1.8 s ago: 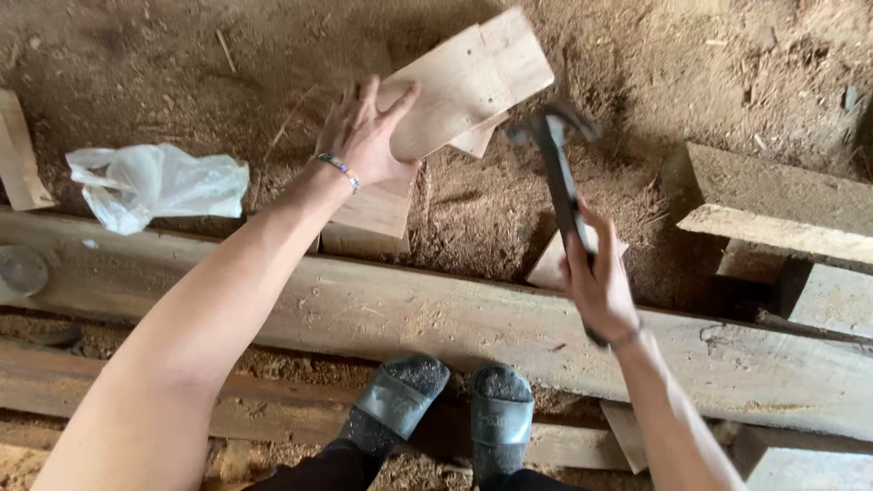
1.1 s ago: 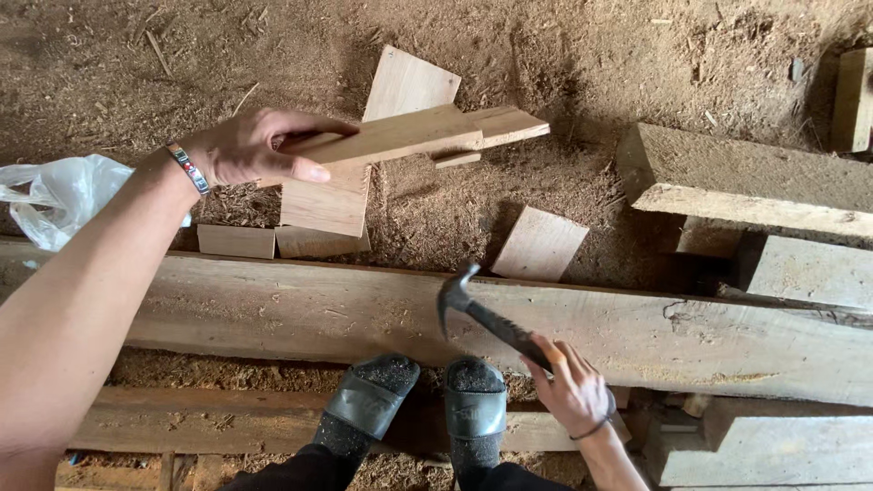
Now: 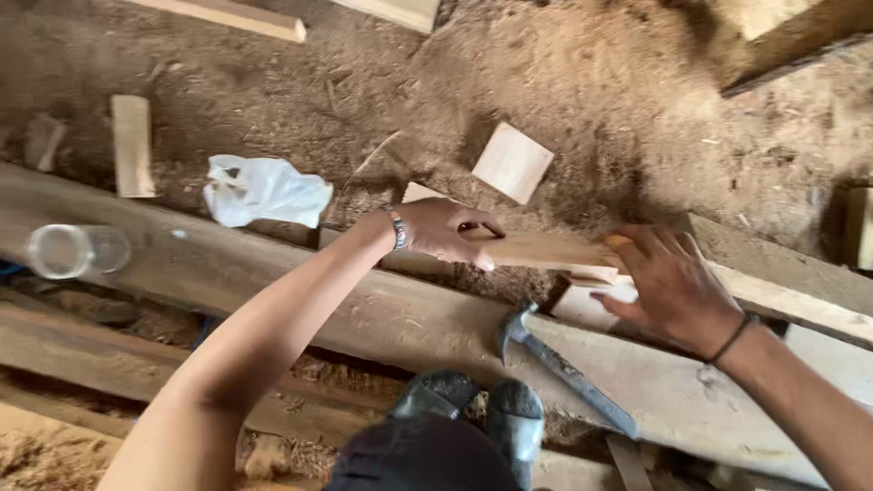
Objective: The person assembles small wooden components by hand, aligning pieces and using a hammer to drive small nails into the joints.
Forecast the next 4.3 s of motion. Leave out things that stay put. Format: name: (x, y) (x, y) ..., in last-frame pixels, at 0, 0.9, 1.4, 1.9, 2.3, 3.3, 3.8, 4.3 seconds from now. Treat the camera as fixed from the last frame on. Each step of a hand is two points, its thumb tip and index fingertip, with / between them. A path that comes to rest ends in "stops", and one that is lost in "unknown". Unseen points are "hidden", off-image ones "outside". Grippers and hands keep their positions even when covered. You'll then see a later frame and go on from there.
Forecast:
long wooden board with nailed-on pieces: (543, 251) (510, 220) (482, 247) (566, 198) (586, 193) (628, 189) stops
left hand: (491, 275)/(502, 242) (436, 246)/(508, 185) (430, 283)/(473, 229) (413, 193)/(416, 173) (425, 227)/(431, 198) (554, 293)/(565, 250) (537, 288)/(597, 317) (561, 306)/(622, 292)
right hand: (600, 303)/(605, 244) (562, 255)/(586, 196) (557, 251)/(552, 236) (632, 226)/(623, 225) (650, 221)/(637, 217) (693, 239)/(681, 223) stops

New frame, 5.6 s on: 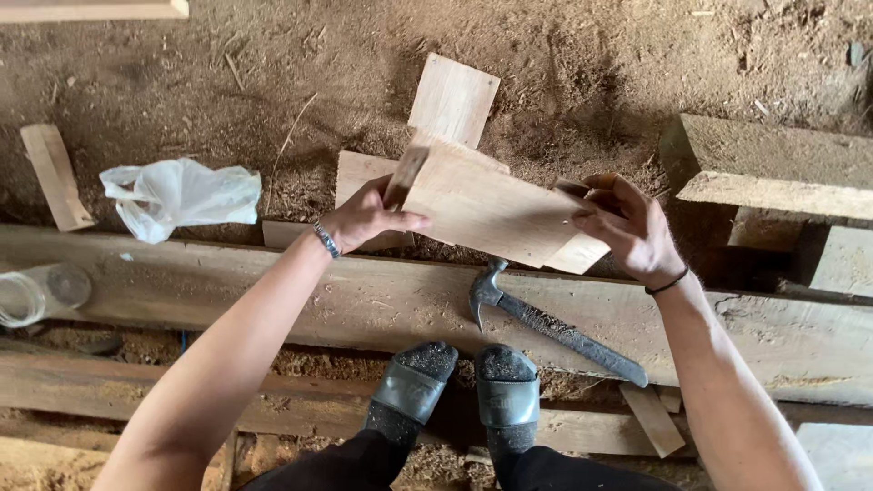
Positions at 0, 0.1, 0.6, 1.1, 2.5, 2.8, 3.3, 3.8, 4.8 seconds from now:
long wooden board with nailed-on pieces: (499, 211) (497, 214) (487, 224) (480, 222) (546, 198) (581, 197) (550, 208) (522, 203) (524, 203)
plain square wooden panel: (450, 153) (448, 157) (441, 178) (420, 184) (429, 136) (505, 159) (550, 244) (557, 249) (549, 252)
left hand: (415, 222)/(407, 200) (417, 222)/(410, 199) (370, 188)/(404, 187) (385, 199)/(390, 186) (403, 143)/(393, 143) (470, 175)/(461, 163) (522, 241)/(533, 234) (526, 249)/(538, 224) (526, 236)/(558, 202)
right hand: (582, 220)/(582, 186) (580, 226)/(585, 186) (563, 236)/(578, 190) (544, 231)/(559, 202) (597, 215)/(618, 185) (608, 207)/(617, 181) (627, 237)/(616, 209) (589, 266)/(610, 250) (587, 276)/(613, 262)

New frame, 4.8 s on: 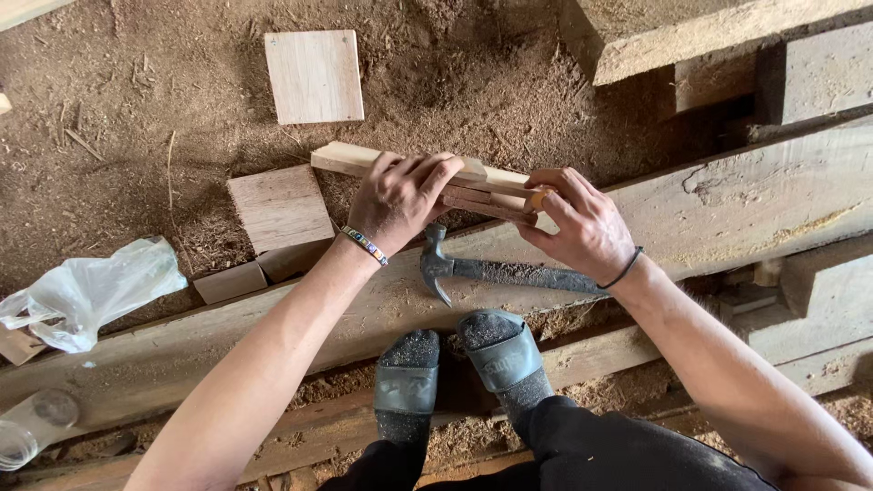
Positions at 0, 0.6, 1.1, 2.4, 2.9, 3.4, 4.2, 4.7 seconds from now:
long wooden board with nailed-on pieces: (426, 169) (424, 171) (434, 169) (402, 218) (384, 189) (365, 186) (381, 242) (367, 171)
plain square wooden panel: (480, 206) (482, 204) (489, 199) (436, 133) (462, 174) (432, 177) (403, 160) (502, 156)
left hand: (450, 199)/(459, 155) (447, 201)/(454, 156) (464, 181)/(469, 143) (387, 208)/(368, 207) (363, 220)/(307, 215) (354, 220)/(299, 219) (348, 218)/(341, 232) (343, 211)/(337, 204)
right hand: (518, 223)/(535, 202) (517, 222)/(539, 197) (524, 220)/(540, 201) (495, 106)/(513, 71) (514, 164)/(513, 132) (493, 173)/(497, 118) (470, 167)/(475, 145) (563, 131)/(550, 115)

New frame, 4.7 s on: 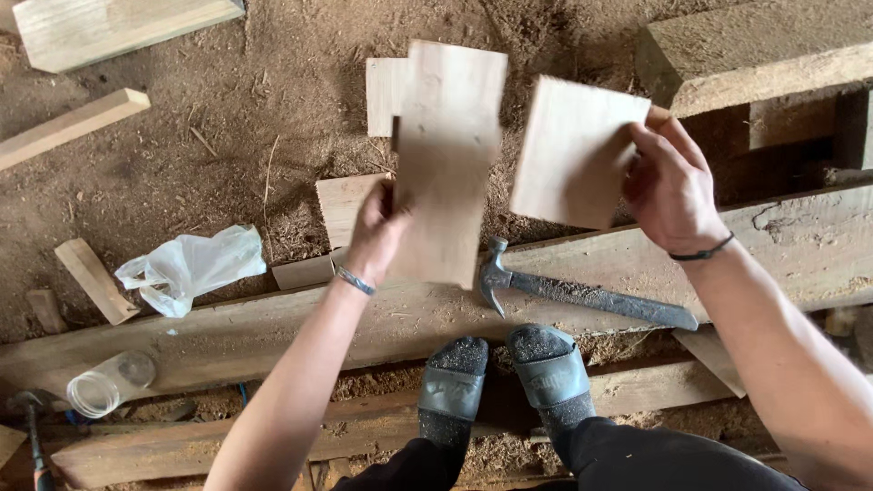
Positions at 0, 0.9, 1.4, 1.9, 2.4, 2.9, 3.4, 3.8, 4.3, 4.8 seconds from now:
long wooden board with nailed-on pieces: (445, 164) (384, 117) (430, 153) (443, 159) (454, 136) (435, 78) (433, 81) (427, 83) (430, 78) (421, 110)
plain square wooden panel: (580, 153) (497, 204) (514, 158) (516, 146) (519, 111) (501, 59) (497, 59) (501, 55) (496, 51) (512, 89)
left hand: (420, 197)/(412, 193) (399, 162)/(413, 136) (403, 180)/(404, 188) (397, 171)/(391, 145) (388, 159)/(375, 138) (363, 100)/(352, 75) (364, 101)/(354, 76) (365, 112)/(355, 83) (354, 114)/(344, 86) (395, 165)/(362, 134)
right hand: (644, 130)/(632, 116) (484, 211)/(504, 181) (529, 187)/(509, 154) (535, 168)/(523, 151) (541, 127)/(535, 121) (514, 75)/(518, 57) (515, 83)/(530, 61) (518, 81)/(530, 59) (518, 74)/(529, 62) (507, 124)/(495, 119)

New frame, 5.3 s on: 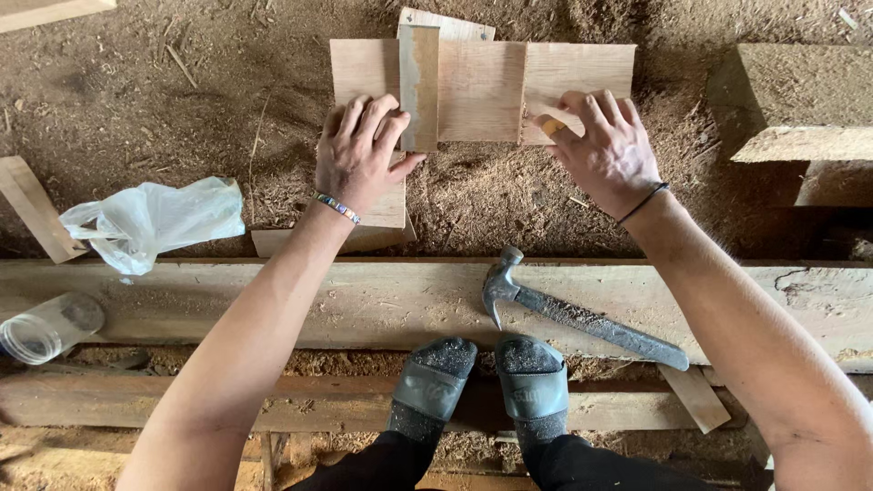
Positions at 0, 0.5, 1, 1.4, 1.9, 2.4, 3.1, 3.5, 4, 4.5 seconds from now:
short pale wooden slat: (273, 243) (273, 243) (273, 243) (290, 245) (286, 253) (351, 128) (268, 144) stops
left hand: (420, 155)/(398, 117) (408, 156)/(399, 118) (330, 103)/(332, 104) (301, 247)/(296, 223) (297, 250)/(287, 235) (337, 118)/(334, 117) (329, 224)/(318, 222) (351, 247)/(332, 210) (354, 246)/(341, 213) (355, 220)/(357, 211)
right hand: (555, 147)/(540, 119) (551, 144)/(541, 120) (549, 148)/(548, 122) (553, 153)/(550, 123) (556, 164)/(536, 120) (554, 165)/(536, 123) (553, 162)/(537, 117) (553, 164)/(537, 114) (556, 166)/(539, 116) (512, 194)/(517, 155)

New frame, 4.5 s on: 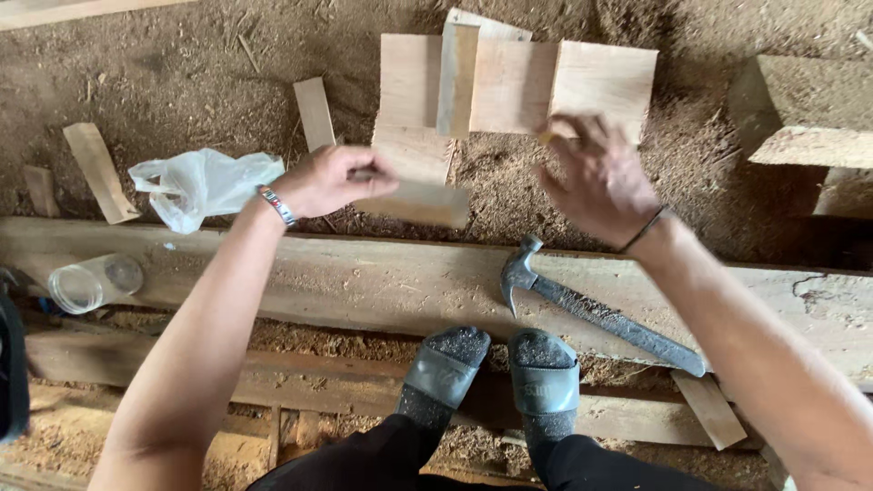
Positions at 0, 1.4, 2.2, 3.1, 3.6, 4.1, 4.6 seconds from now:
grey-streaked wooden slat: (413, 203) (575, 90) (572, 89) (573, 84) (576, 77) (574, 80) (571, 82)
left hand: (391, 187)/(393, 181) (467, 218)/(477, 216) (461, 212)/(470, 211) (486, 209)/(490, 200) (557, 136)/(558, 72) (556, 123)/(556, 76) (558, 126)/(566, 73)
right hand: (541, 172)/(547, 136) (584, 97)/(608, 62) (542, 122)/(594, 49) (540, 119)/(593, 49) (559, 117)/(588, 46) (603, 97)/(602, 36) (591, 104)/(609, 26)

